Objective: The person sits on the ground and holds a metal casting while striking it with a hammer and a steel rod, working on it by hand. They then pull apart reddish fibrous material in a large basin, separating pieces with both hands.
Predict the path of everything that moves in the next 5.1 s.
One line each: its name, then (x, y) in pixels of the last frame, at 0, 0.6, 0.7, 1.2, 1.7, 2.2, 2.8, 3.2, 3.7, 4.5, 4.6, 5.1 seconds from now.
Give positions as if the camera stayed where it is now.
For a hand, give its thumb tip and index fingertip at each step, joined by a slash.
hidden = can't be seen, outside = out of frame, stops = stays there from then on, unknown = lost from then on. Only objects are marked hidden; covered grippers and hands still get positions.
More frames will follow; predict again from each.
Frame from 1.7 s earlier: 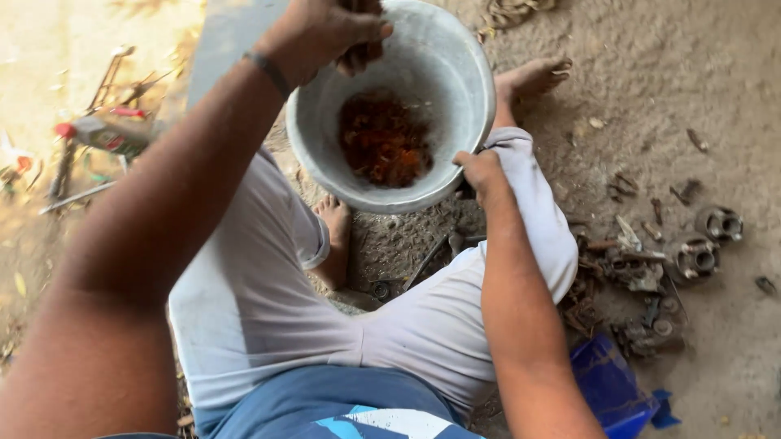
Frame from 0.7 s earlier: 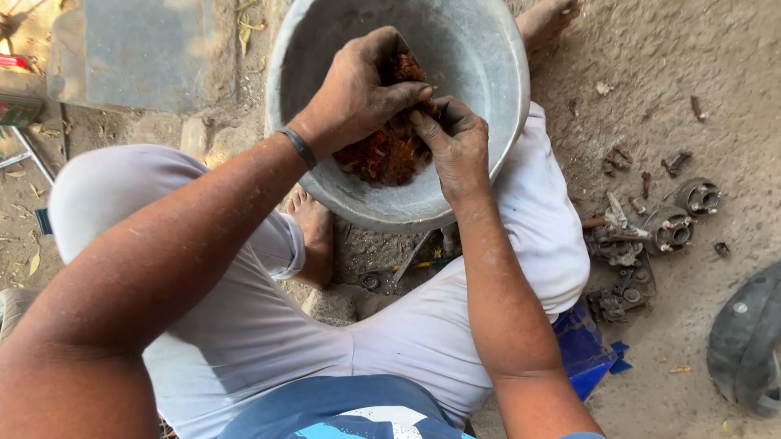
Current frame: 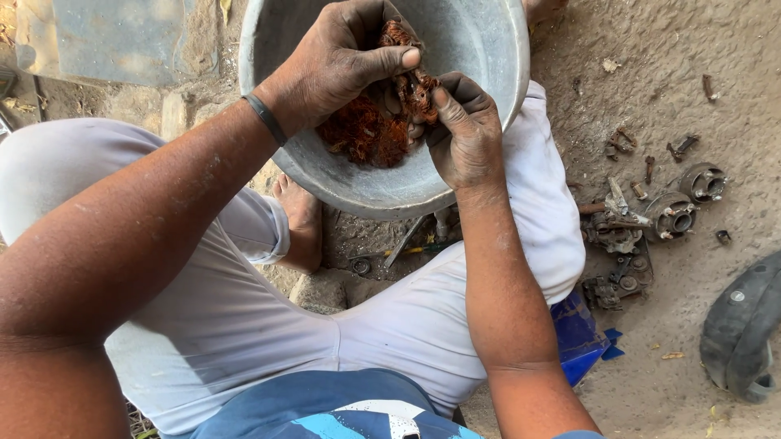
clump of reddish fibrous material: (409, 73) (402, 72) (405, 69) (412, 83) (409, 75) (413, 74) (421, 72) (424, 71) (458, 57) (500, 51) (500, 51) (484, 70)
left hand: (415, 62)/(406, 49) (422, 80)/(401, 47) (422, 83)/(400, 53) (425, 84)/(415, 63) (420, 85)/(432, 36) (401, 102)/(407, 64) (417, 79)/(416, 58) (419, 69)/(434, 46) (450, 63)/(439, 18) (518, 22)/(506, 27) (518, 21)/(506, 29) (508, 38)/(502, 10)
right hand: (440, 92)/(433, 87) (410, 96)/(409, 92) (414, 95)/(413, 93) (434, 89)/(433, 86) (432, 84)/(428, 87) (424, 75)/(423, 88) (434, 78)/(429, 82) (440, 74)/(434, 66) (451, 65)/(447, 52) outside/(478, 8) outside/(477, 5) (495, 48)/(464, 37)

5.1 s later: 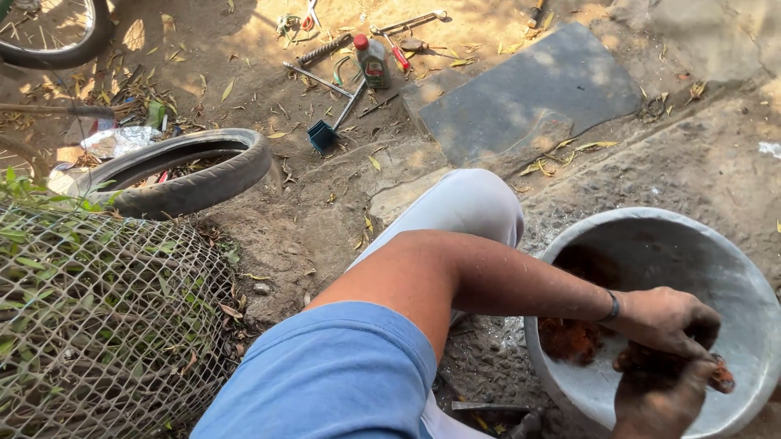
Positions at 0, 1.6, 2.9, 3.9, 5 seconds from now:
clump of reddish fibrous material: (677, 367) (666, 361) (672, 348) (652, 347) (643, 339)
left hand: (722, 370)/(723, 346) (683, 350)/(661, 329) (670, 326)/(637, 322) (640, 340)/(663, 324) (633, 349)/(633, 320)
right hand: (713, 368)/(683, 333) (635, 348)/(647, 335) (648, 345)/(656, 338) (648, 344)/(655, 345) (650, 342)/(639, 345)

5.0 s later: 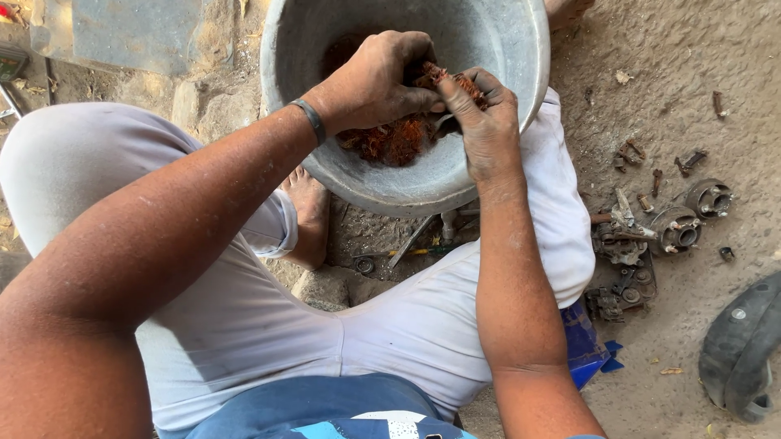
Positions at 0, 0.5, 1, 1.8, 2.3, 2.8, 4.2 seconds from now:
clump of reddish fibrous material: (444, 85) (444, 103) (440, 103) (444, 100) (423, 75) (436, 82) (423, 76)
left hand: (444, 104)/(428, 74) (441, 119)/(432, 87) (435, 124)/(422, 91) (444, 122)/(465, 58) (433, 100)/(436, 57) (442, 98)/(442, 64) (421, 97)/(421, 48)
right hand: (447, 86)/(448, 93) (467, 70)/(450, 87) (442, 88)/(443, 97) (464, 79)/(457, 77) (453, 68)/(468, 71) (471, 74)/(456, 71) (506, 61)/(465, 68)

